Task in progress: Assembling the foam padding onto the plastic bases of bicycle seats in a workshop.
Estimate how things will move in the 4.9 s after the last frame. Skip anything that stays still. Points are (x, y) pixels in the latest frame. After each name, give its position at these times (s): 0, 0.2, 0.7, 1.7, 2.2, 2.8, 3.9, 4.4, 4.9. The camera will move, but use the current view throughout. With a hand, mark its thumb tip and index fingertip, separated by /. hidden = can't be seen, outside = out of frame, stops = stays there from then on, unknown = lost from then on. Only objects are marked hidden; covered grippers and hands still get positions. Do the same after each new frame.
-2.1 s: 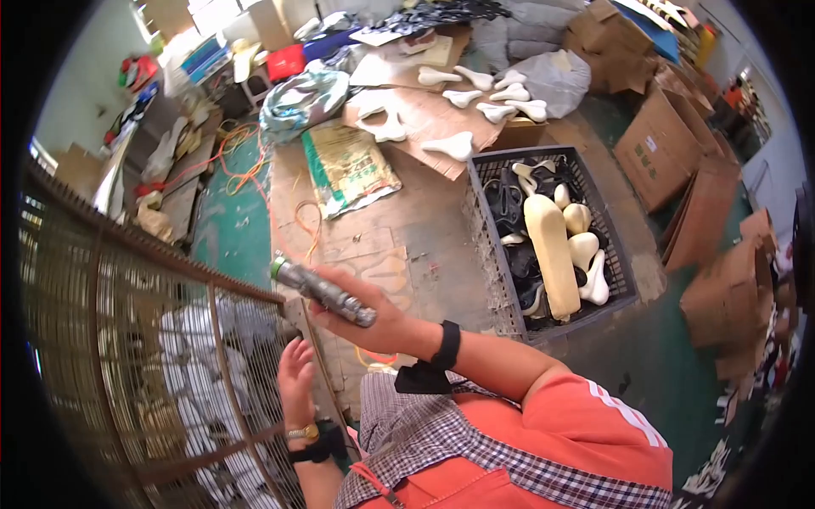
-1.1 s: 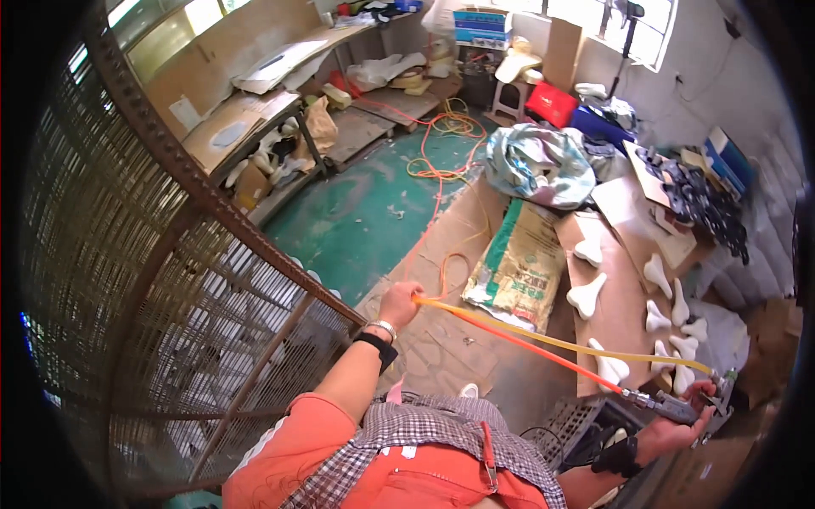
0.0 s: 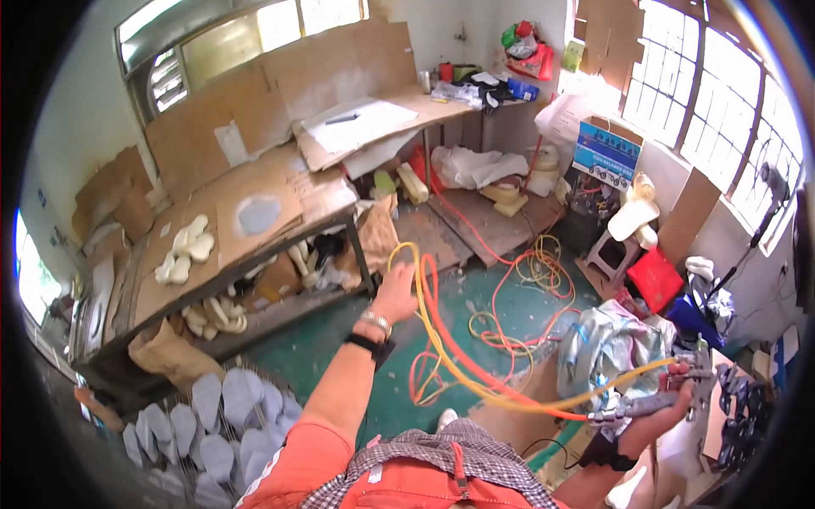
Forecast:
metal spray gun: (675, 388) (614, 280) (390, 219) hidden hidden hidden hidden hidden hidden
orange and yellow hoses: (465, 369) (497, 306) (408, 267) (590, 443) stops
white grooved foam seat pad: (624, 490) (624, 490) (624, 490) (624, 490) (624, 490) (624, 490) outside hidden hidden
left hand: (422, 291)/(423, 271) (446, 300)/(454, 279) (396, 233)/(398, 229) (457, 308)/(454, 313) (549, 460)/(548, 460) (573, 458)/(572, 455) outside unknown
right hand: (689, 384)/(684, 364) (591, 271)/(605, 256) (440, 245)/(454, 223) (463, 475)/(469, 479) outside outside outside unknown

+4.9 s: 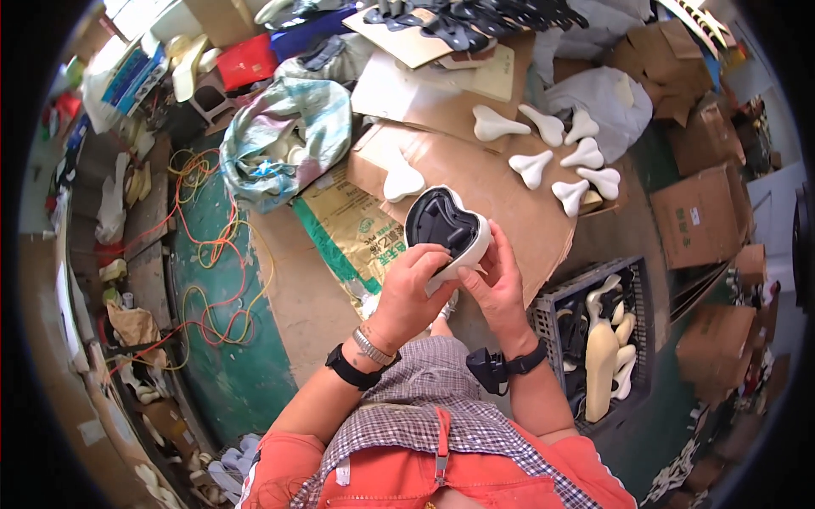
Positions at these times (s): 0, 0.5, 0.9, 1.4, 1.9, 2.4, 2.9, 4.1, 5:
white grooved foam seat pad: (471, 248) (399, 255) (405, 233) (404, 211) (341, 214) (331, 209) (329, 228) (404, 267) (431, 254)
black plastic seat base: (441, 227) (375, 264) (387, 273) (382, 229) (326, 233) (325, 236) (316, 245) (375, 279) (306, 223)
left hand: (453, 281)/(448, 260) (391, 263)/(375, 251) (391, 240)/(379, 228) (378, 234)/(373, 211) (315, 209)/(316, 197) (305, 213)/(303, 199) (295, 221)/(300, 217) (370, 289)/(376, 240) (285, 222)/(282, 215)
right hand: (462, 271)/(487, 222) (405, 288)/(409, 228) (420, 246)/(417, 199) (422, 216)/(425, 170) (385, 254)/(397, 220) (386, 237)/(388, 230) (382, 262)/(390, 252) (404, 233)/(408, 202) (473, 227)/(461, 197)

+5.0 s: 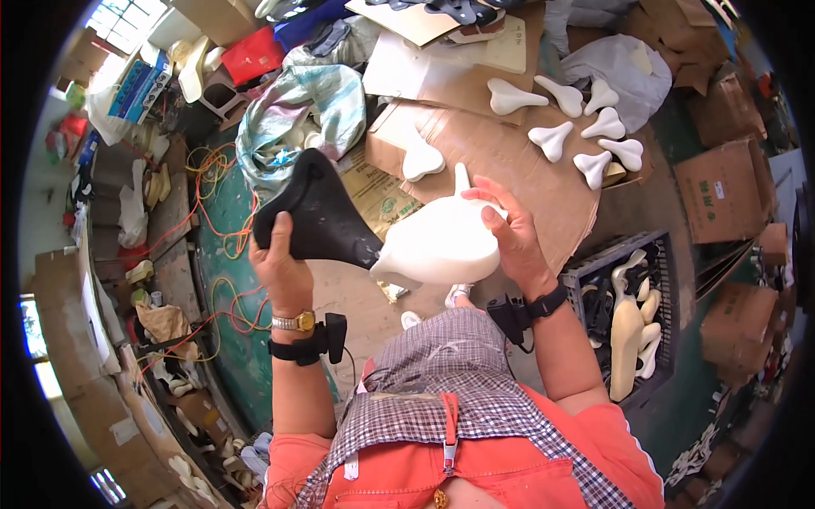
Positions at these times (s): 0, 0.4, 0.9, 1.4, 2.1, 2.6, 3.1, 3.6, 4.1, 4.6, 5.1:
white grooved foam seat pad: (442, 242) (427, 208) (345, 199) (347, 200) (450, 184) (559, 227) stops
black plastic seat base: (318, 216) (348, 208) (326, 241) (324, 235) (304, 236) (346, 219) (367, 209) (360, 215) (363, 217) (378, 225) (395, 224)
left hand: (297, 217)/(294, 210) (323, 203)/(322, 193) (301, 203)/(298, 194) (304, 199)/(302, 194) (256, 234)/(261, 230) (294, 218)/(299, 210) (314, 209)/(312, 202) (315, 210)/(309, 204) (314, 218)/(311, 213) (327, 215)/(327, 205) (333, 210)/(350, 203)
right hand: (486, 211)/(475, 179) (519, 206)/(444, 178) (390, 256)/(395, 229) (380, 263)/(407, 236) (465, 235)/(472, 229) (474, 242)/(469, 248) (452, 236)/(444, 236) (461, 247)/(453, 247) (455, 243)/(445, 247) (445, 253)/(437, 253) (457, 259)/(447, 262)

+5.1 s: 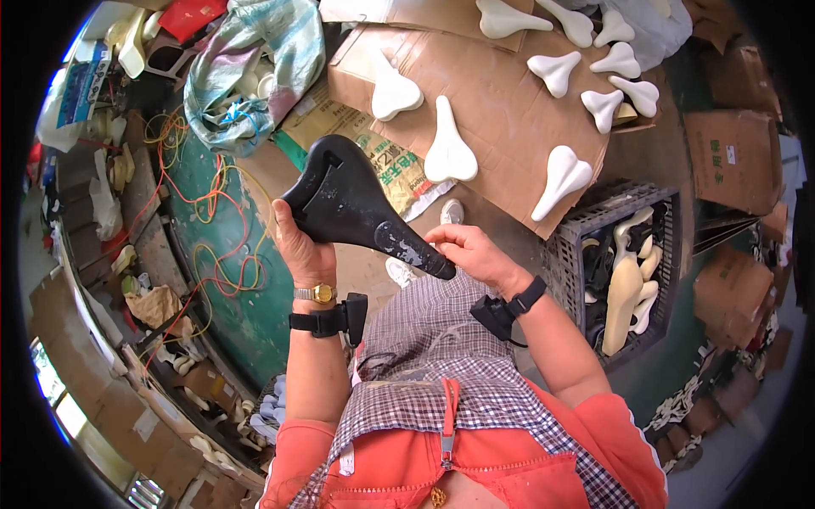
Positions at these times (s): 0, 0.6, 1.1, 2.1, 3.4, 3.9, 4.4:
black plastic seat base: (357, 207) (389, 214) (389, 247) (466, 281) (464, 291) (457, 273) (451, 280)
long white foam seat pad: (450, 146) (450, 146) (441, 141) (475, 185) (470, 199) (470, 169) (472, 179)
black plastic seat base: hidden hidden hidden (446, 143) (430, 173) (464, 211) (442, 202)
left hand: (273, 203)/(296, 184) (321, 198)/(349, 190) (354, 229)/(366, 238) (477, 225)/(478, 218) (486, 242)/(468, 242) (466, 221)/(462, 226) (457, 242)/(457, 243)
right hand: (439, 246)/(427, 248) (449, 212)/(446, 214) (439, 146)/(461, 131) (488, 232)/(502, 175) (497, 250)/(482, 211) (491, 215)/(490, 191) (487, 230)/(486, 175)

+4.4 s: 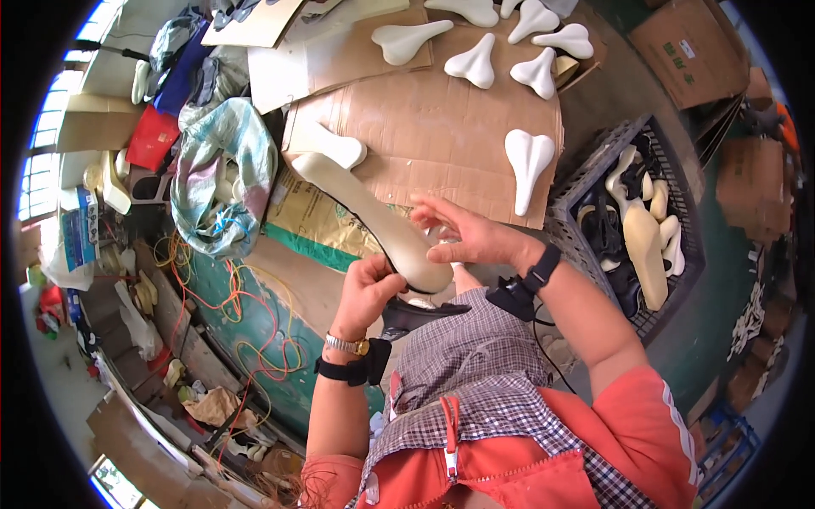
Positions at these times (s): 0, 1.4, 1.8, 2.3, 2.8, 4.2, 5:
black plastic seat base: (414, 314) (409, 332) (345, 317) (387, 284) (397, 282) (408, 251) (406, 262)
long white foam seat pad: (379, 223) (374, 195) (257, 230) (300, 187) (304, 192) (304, 198) (312, 205)
black plastic seat base: (378, 248) (408, 274) (317, 271) (361, 234) (370, 231) (377, 212) (377, 216)
torn white foam piece: hidden (458, 281) (540, 186) (472, 154) stops
left hand: (406, 279)/(407, 279) (392, 304)/(386, 302) (316, 293)/(318, 278) (356, 261)/(360, 250) (365, 255)/(369, 245) (376, 236)/(375, 231) (369, 241)/(373, 234)
right hand: (426, 257)/(412, 206) (451, 242)/(427, 215) (533, 164)/(544, 140) (393, 245)/(385, 195) (405, 228)/(400, 193) (411, 211)/(425, 219) (425, 212)/(432, 221)

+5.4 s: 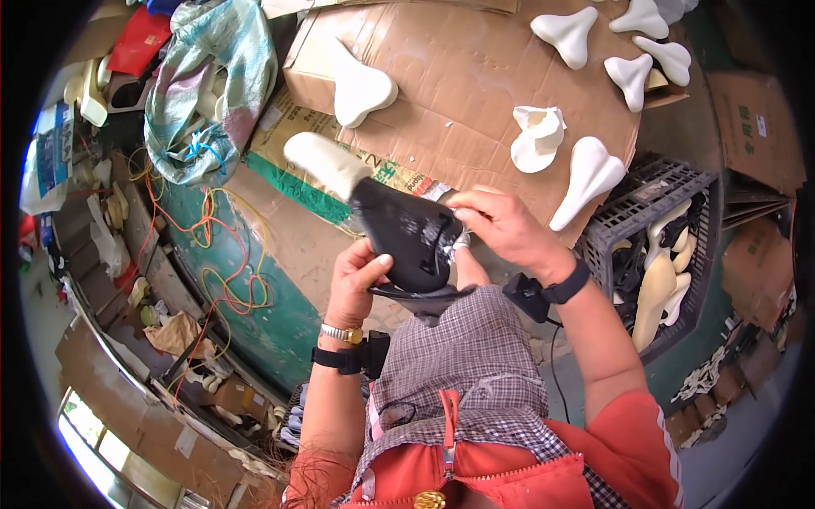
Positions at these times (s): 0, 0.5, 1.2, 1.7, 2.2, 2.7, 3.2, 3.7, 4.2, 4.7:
black plastic seat base: (423, 300) (444, 344) (418, 345) (442, 319) (431, 288) (385, 218) (389, 220) (366, 207) (357, 205) (365, 204)
long white foam seat pad: (327, 163) (416, 166) (560, 130) (546, 125) (549, 130) (531, 110) (385, 112) stops
black plastic seat base: (401, 232) (442, 276) (423, 271) (438, 249) (406, 212) (345, 177) (371, 181) (356, 171) (348, 170) (354, 168)
left hand: (390, 256)/(395, 245) (434, 294)/(443, 286) (414, 312)/(414, 311) (431, 286)/(432, 285) (410, 252)/(413, 248) (347, 199)/(355, 192) (361, 202)/(372, 193) (347, 192)/(360, 181) (340, 190)/(350, 180) (344, 191)/(358, 180)
right hand: (464, 211)/(453, 205) (408, 213)/(427, 166) (561, 143)/(580, 127) (531, 143)/(555, 133) (551, 155)/(562, 136) (548, 123)/(546, 115) (353, 66)/(351, 65) (354, 63)/(355, 63) (355, 62)/(353, 60) (355, 23)/(357, 23)

